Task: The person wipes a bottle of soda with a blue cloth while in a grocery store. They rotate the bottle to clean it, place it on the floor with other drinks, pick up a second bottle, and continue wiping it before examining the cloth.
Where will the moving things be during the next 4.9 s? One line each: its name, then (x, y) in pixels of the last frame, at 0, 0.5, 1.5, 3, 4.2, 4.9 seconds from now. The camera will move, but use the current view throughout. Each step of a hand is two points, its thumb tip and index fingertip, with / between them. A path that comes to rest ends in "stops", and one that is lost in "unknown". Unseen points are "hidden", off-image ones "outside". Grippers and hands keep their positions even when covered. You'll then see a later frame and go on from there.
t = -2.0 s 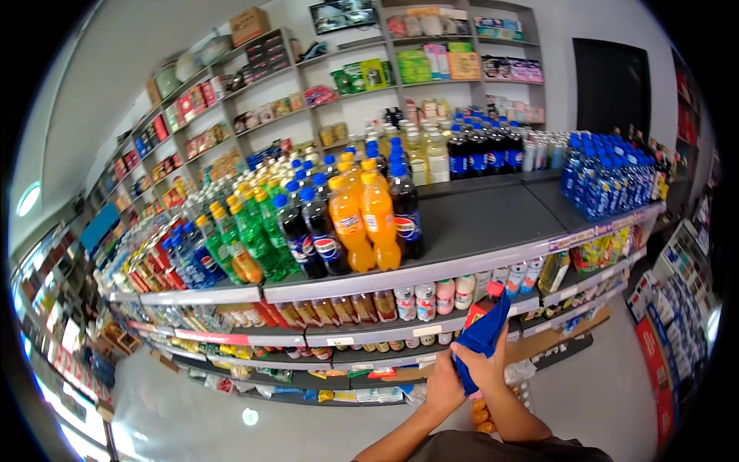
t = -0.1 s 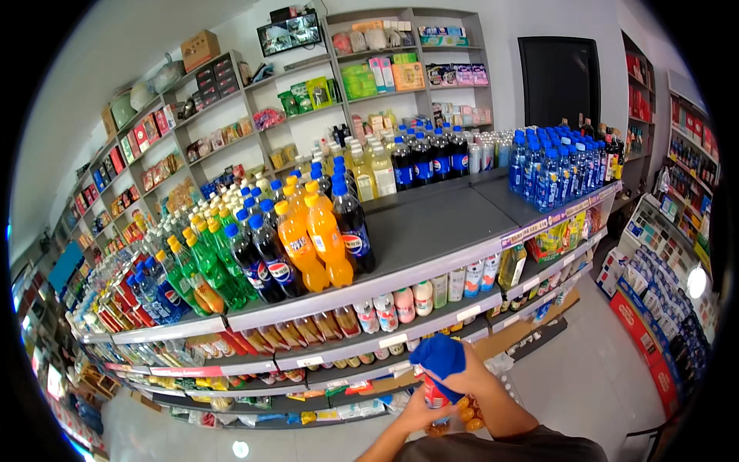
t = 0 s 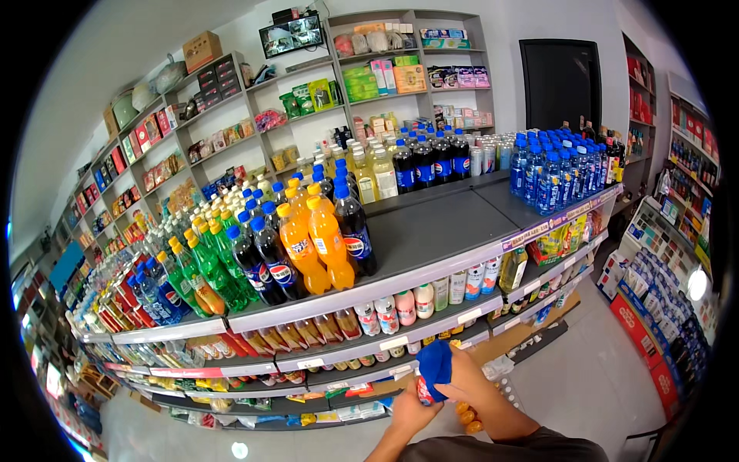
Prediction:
blue cloth: (435, 364) (417, 363) (421, 375) (422, 388) (514, 359) (458, 393)
red-capped iced tea bottle: (425, 390) (421, 398) (419, 405) (409, 391) (485, 386) (464, 423)
left hand: (442, 398)/(419, 375) (442, 414)/(437, 391) (422, 418)/(405, 397) (425, 399)/(415, 379) (477, 388)/(473, 359) (452, 431)/(470, 424)
right hand: (432, 370)/(431, 356) (422, 386)/(416, 365) (425, 372)/(417, 384) (408, 414)/(407, 383) (500, 362)/(496, 365) (472, 390)/(450, 384)

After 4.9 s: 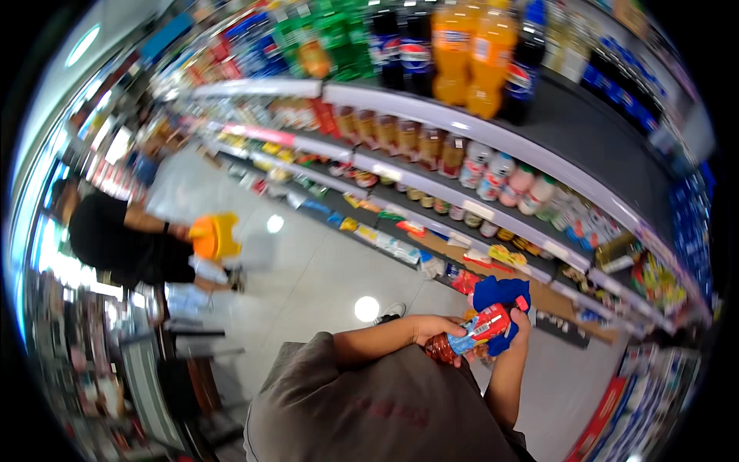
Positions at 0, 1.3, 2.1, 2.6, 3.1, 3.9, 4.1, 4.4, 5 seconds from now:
blue cloth: (500, 298) (433, 361) (456, 366) (477, 382) (472, 389) (520, 348) (530, 311) (483, 279) (542, 285)
red-capped iced tea bottle: (477, 331) (412, 370) (439, 366) (468, 365) (477, 367) stops
left hand: (464, 329)/(480, 338) (407, 364)/(429, 354) (460, 360)/(458, 362) (476, 362)/(474, 363) (484, 364)/(480, 365) (521, 344)/(522, 344) (525, 318)/(527, 315) (503, 269)/(499, 271) (539, 247)/(547, 237)
right hand: (514, 309)/(501, 283) (432, 358)/(425, 354) (456, 364)/(453, 364) (480, 383)/(476, 381) (472, 391)/(470, 389) (509, 363)/(516, 351) (515, 330)/(527, 314) (475, 291)/(481, 270) (515, 268)/(532, 241)

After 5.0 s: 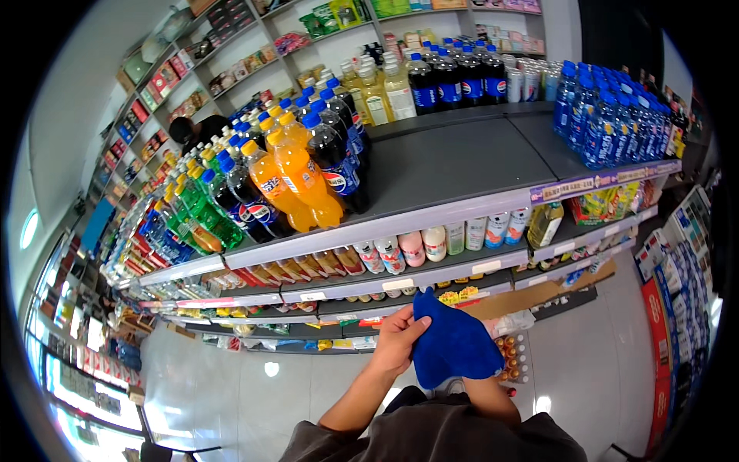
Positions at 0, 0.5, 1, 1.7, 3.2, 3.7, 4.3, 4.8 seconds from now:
blue cloth: (453, 343) (440, 291) (353, 174) (395, 218) (402, 311) (357, 321) (394, 316) (402, 303)
Pepsi bottle with blue cap: (335, 165) (335, 165) (333, 159) (384, 186) (401, 329) (384, 350) (398, 330) (392, 320)
left hand: (428, 319)/(434, 304) (370, 263)/(362, 234) (344, 203)/(334, 182) (363, 260)/(351, 221) (373, 369)/(418, 350) (367, 403)/(409, 374) (404, 384)/(413, 351) (413, 358)/(407, 331)
right hand: (420, 345)/(425, 314) (412, 293)/(414, 256) (331, 196)/(342, 156) (350, 223)/(368, 178) (397, 329)/(400, 269) (383, 359)/(370, 298) (390, 327)/(396, 286) (371, 314)/(387, 295)

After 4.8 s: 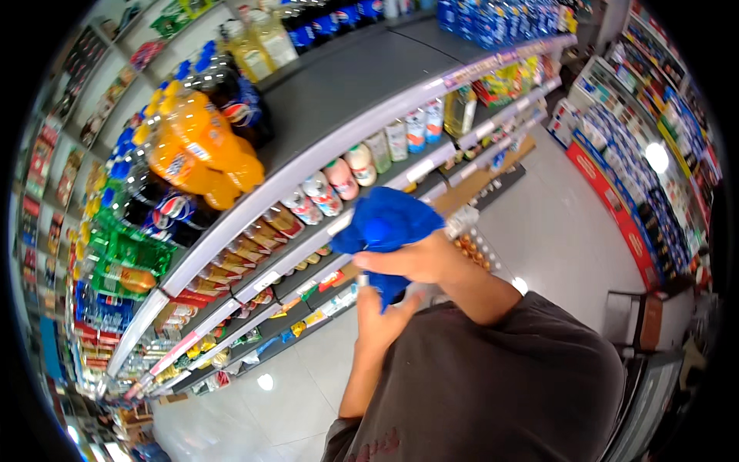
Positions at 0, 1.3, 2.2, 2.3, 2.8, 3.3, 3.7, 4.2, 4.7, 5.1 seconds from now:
blue cloth: (390, 225) (386, 280) (469, 308) (474, 319) (449, 298) (427, 282) (426, 273) (429, 275) (446, 270) (481, 271)
Pepsi bottle with blue cap: (376, 256) (379, 311) (455, 327) (453, 324) (438, 295) (424, 279) (420, 273) (426, 276) stops
left hand: (413, 287)/(391, 263) (375, 323)/(365, 299) (449, 320)/(449, 299) (443, 321)/(448, 296) (430, 287)/(431, 285) (428, 273)/(424, 275) (431, 266)/(430, 268) (434, 267)/(423, 265) (427, 263)/(422, 267) (451, 252)/(454, 248)
right hand: (361, 255)/(368, 225) (385, 307)/(385, 293) (483, 305)/(473, 299) (477, 309)/(465, 308) (444, 284)/(441, 285) (432, 273)/(427, 275) (432, 266)/(428, 268) (435, 270)/(432, 270) (452, 269)/(444, 264) (502, 255)/(471, 248)

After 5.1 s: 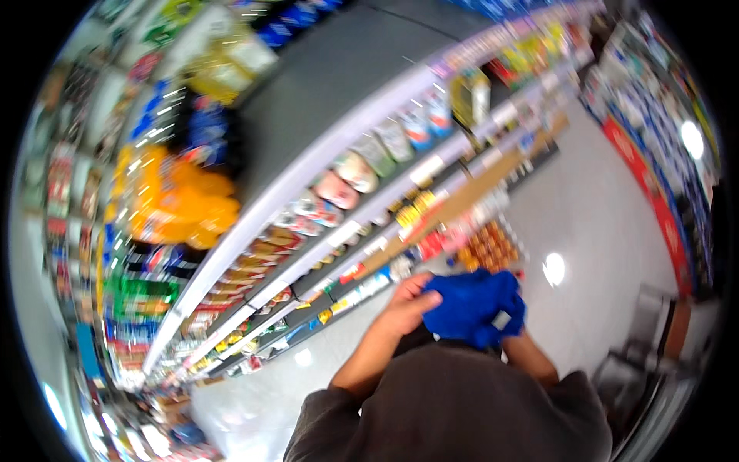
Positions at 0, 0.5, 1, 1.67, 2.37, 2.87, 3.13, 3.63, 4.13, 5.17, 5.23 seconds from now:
blue cloth: (473, 306) (362, 313) (233, 134) (256, 118) (343, 323) (344, 356) (371, 371) (324, 379) (321, 412) (332, 354) (340, 342)
Pepsi bottle with blue cap: (208, 136) (208, 136) (207, 125) (256, 66) (349, 255) (357, 310) (367, 329) (380, 296) (364, 365) (358, 282) (360, 276)
left hand: (437, 287)/(444, 278) (291, 268)/(278, 241) (197, 166)/(175, 171) (185, 191)/(167, 157) (364, 354)/(316, 302) (348, 403)/(337, 337) (310, 403)/(372, 363) (381, 343)/(340, 304) (349, 405)/(377, 364) (383, 345)/(361, 315) (380, 338)/(361, 307)
right hand: (503, 286)/(469, 273) (332, 297)/(311, 277) (213, 136)/(209, 133) (226, 115)/(222, 102) (297, 314)/(309, 261) (284, 343)/(269, 251) (314, 281)/(250, 267) (285, 357)/(280, 292) (299, 419)/(267, 348) (306, 343)/(314, 290) (314, 329)/(324, 289)

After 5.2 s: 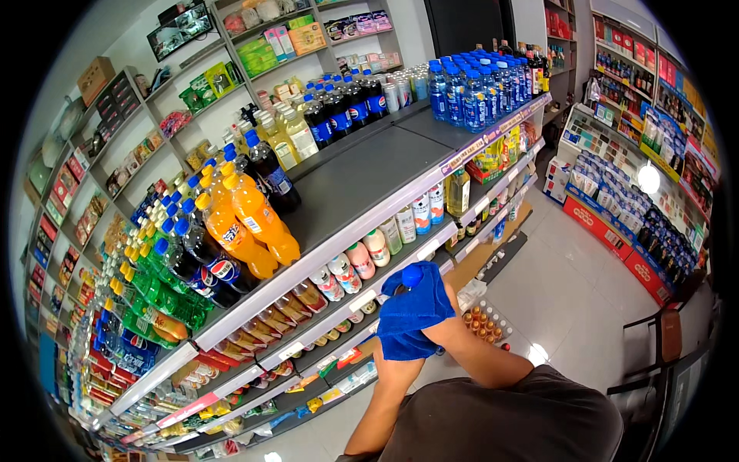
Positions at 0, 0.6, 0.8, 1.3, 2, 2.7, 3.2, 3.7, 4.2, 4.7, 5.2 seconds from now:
blue cloth: (413, 315) (450, 325) (424, 317) (432, 327) (433, 311) (469, 360) (450, 361) (448, 359) (451, 358) (487, 297) (454, 311)
Pepsi bottle with blue cap: (405, 300) (425, 346) (419, 309) (419, 360) (417, 304) (460, 367) (446, 352) (445, 355) (448, 353) (448, 353) hidden
left hand: (429, 335)/(414, 311) (425, 384)/(449, 341) (436, 336)/(407, 310) (417, 396)/(447, 365) (435, 379)/(434, 341) (455, 367)/(460, 348) (447, 353)/(445, 353) (442, 351)/(441, 353) (438, 355)/(437, 358) (449, 337)/(447, 330) (421, 339)/(418, 332)
right hand: (395, 307)/(405, 275) (428, 327)/(406, 321) (414, 321)/(421, 282) (431, 306)/(404, 316) (409, 300)/(399, 267) (467, 352)/(458, 354) (451, 354)/(447, 355) (449, 351)/(446, 353) (456, 350)/(449, 351) (457, 296)/(456, 281) (435, 303)/(428, 290)

